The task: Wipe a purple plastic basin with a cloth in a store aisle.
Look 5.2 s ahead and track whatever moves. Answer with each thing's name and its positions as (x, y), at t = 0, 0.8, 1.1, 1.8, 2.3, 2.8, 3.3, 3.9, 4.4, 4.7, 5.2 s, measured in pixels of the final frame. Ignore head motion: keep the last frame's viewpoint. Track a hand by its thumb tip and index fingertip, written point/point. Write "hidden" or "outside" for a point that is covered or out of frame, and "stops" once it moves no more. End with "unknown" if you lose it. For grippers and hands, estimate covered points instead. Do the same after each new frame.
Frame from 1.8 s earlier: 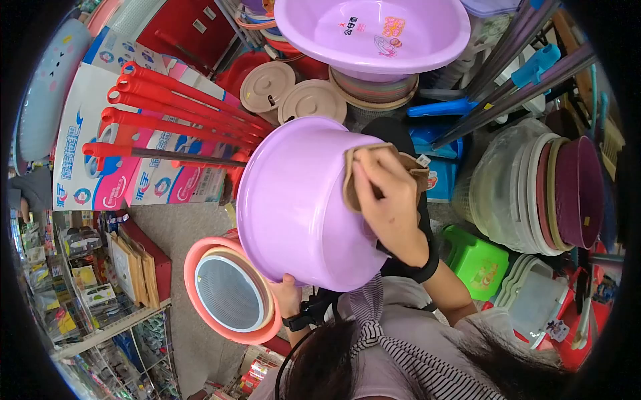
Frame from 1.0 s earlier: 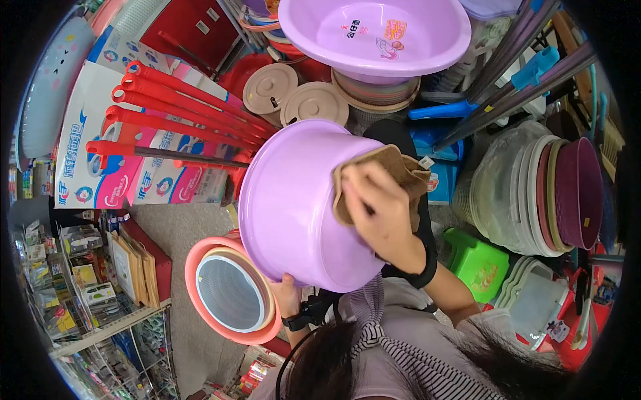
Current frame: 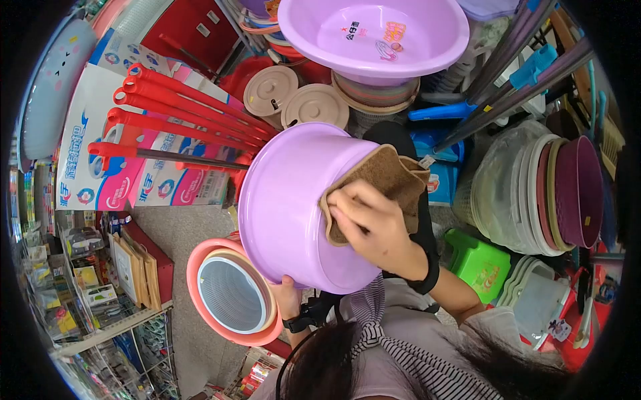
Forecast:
brown cloth: (381, 189) (394, 179) (395, 179) (395, 182) (418, 199) (406, 190) (391, 178) (389, 179) (381, 172) (389, 174) (396, 181)
right hand: (335, 212)/(331, 201) (351, 182)/(349, 169) (368, 162)/(367, 149) (371, 173)/(368, 162) (441, 158)/(440, 152) (406, 163)/(406, 150) (358, 173)/(357, 164) (358, 176)/(353, 163) (370, 148)/(368, 147) (343, 172)/(337, 162) (360, 175)/(357, 165)

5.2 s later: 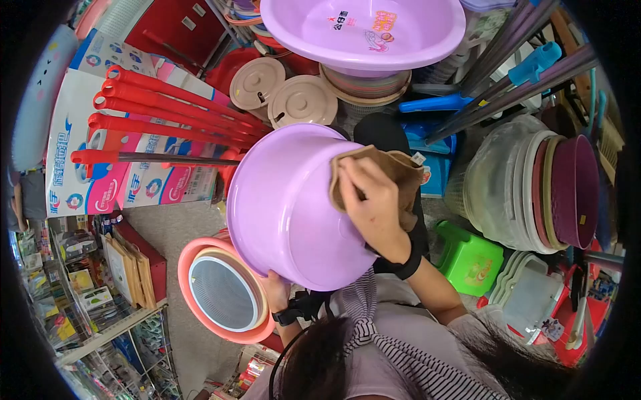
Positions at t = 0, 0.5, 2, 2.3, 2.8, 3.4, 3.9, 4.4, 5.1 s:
brown cloth: (386, 180) (381, 174) (379, 188) (387, 193) (386, 182) (391, 199) (403, 202) (382, 195) (376, 214)
left hand: (267, 271)/(259, 251) (273, 268)/(252, 251) (265, 266)/(253, 254) (262, 269)/(256, 256) (265, 267)/(252, 252) (257, 263)/(253, 248) (244, 257)/(254, 240) (240, 251)/(250, 236) (241, 253)/(244, 239)
right hand: (347, 174)/(344, 164) (356, 155)/(353, 144) (382, 163)/(381, 153) (389, 172)/(387, 162) (336, 171)/(333, 157) (392, 185)/(391, 171) (415, 169)/(412, 155) (375, 175)/(369, 166) (327, 215)/(320, 202)

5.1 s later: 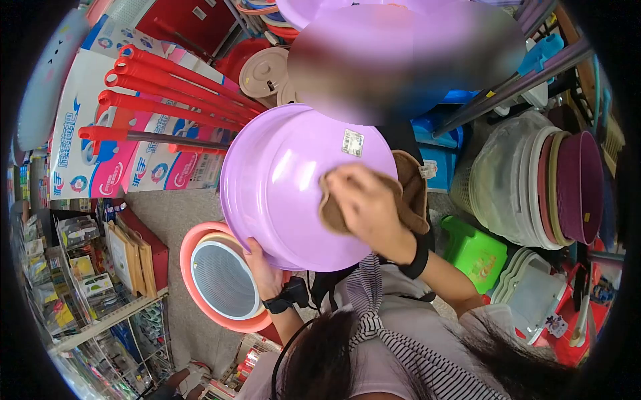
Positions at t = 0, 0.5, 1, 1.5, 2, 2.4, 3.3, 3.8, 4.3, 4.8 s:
purple plastic basin: (306, 188) (310, 184) (295, 195) (318, 176) (346, 173) (349, 164) (328, 179) (334, 180) (326, 189) (325, 189)
brown cloth: (386, 195) (371, 185) (369, 225) (446, 258) (485, 255) (476, 243) (451, 216) (414, 230) stops
left hand: (246, 236)/(249, 223) (257, 236)/(251, 223) (249, 254)/(239, 235) (283, 293)/(274, 285) (327, 287)/(329, 293) (320, 272)/(325, 260) (266, 232)/(242, 225) (271, 236)/(240, 236) (268, 240)/(238, 227) (268, 239)/(244, 222)
right hand: (336, 194)/(329, 181) (333, 199)/(326, 188) (310, 259)/(298, 249) (498, 183)/(444, 201) (466, 204)/(457, 198) (462, 198)/(454, 184) (465, 192)/(459, 183) (377, 248)/(374, 236) (368, 256)/(361, 249) (379, 241)/(370, 238)

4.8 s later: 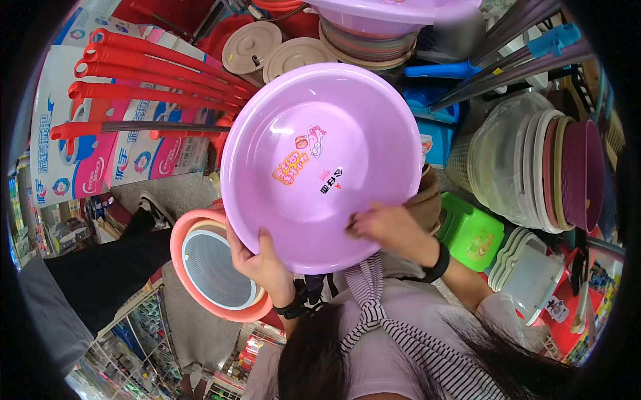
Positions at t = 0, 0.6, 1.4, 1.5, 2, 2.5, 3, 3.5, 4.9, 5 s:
brown cloth: (417, 207) (392, 228) (362, 214) (363, 207) (360, 197) (350, 184) (358, 191) (367, 198) (386, 193) (393, 189)
left hand: (262, 227)/(234, 210) (261, 224)/(233, 206) (231, 221)/(234, 202) (233, 221)/(233, 197) (236, 226)/(234, 204) (241, 221)/(232, 199) (259, 213)/(233, 199) (259, 214)/(232, 198) (258, 219)/(237, 203) (262, 222)/(238, 207)
right hand: (381, 222)/(371, 219) (331, 259)/(318, 251) (290, 247)/(257, 230) (276, 219)/(245, 191) (283, 199)/(251, 164) (284, 175)/(259, 147) (297, 210)/(274, 187) (340, 142)/(337, 112) (352, 227)/(354, 221) (356, 206)/(358, 198)

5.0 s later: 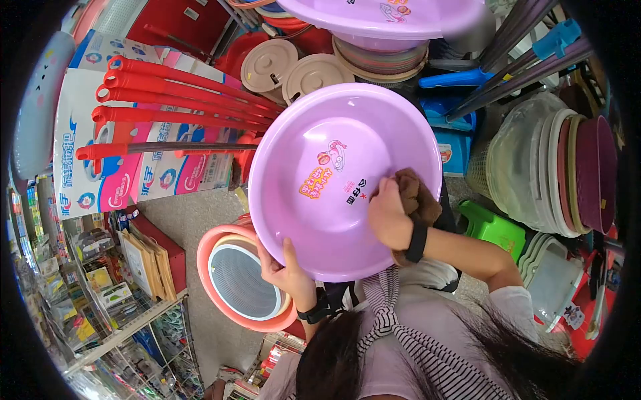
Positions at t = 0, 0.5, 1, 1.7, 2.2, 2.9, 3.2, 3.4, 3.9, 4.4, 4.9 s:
brown cloth: (413, 202) (394, 209) (377, 189) (395, 214) (394, 248) (377, 199) (379, 205) (377, 201) (378, 205) (377, 202) (385, 207)
right hand: (377, 219)/(379, 212) (368, 146)/(363, 118) (328, 197)/(301, 172) (364, 151)/(353, 122) (364, 225)/(366, 218) (308, 192)/(294, 165) (314, 204)/(295, 186) (314, 196)/(296, 176) (316, 201)/(300, 181) (316, 195)/(298, 174) (323, 196)/(307, 172)

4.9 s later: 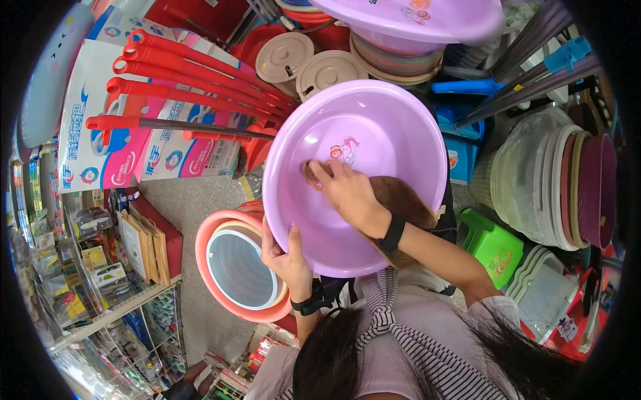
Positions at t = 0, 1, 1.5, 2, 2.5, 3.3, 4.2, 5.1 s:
purple plastic basin: (355, 178) (358, 177) (358, 177) (355, 177) (354, 175) (349, 176) (368, 230) (359, 230)
brown cloth: (391, 204) (390, 208) (391, 233) (376, 218) (379, 209) (401, 191) (477, 174) (471, 231)
left hand: (294, 224)/(269, 206) (298, 227)/(274, 209) (293, 222)/(271, 204) (285, 220)/(265, 204) (284, 219)/(268, 200) (283, 218)/(264, 202) (271, 315)/(266, 315) (267, 244)/(223, 243)
right hand: (331, 188)/(316, 162) (339, 145)/(339, 118) (374, 197)/(375, 195) (315, 189)/(311, 181) (291, 209)/(285, 196) (408, 130)/(405, 123) (474, 211)/(483, 169) (442, 307)/(440, 292)

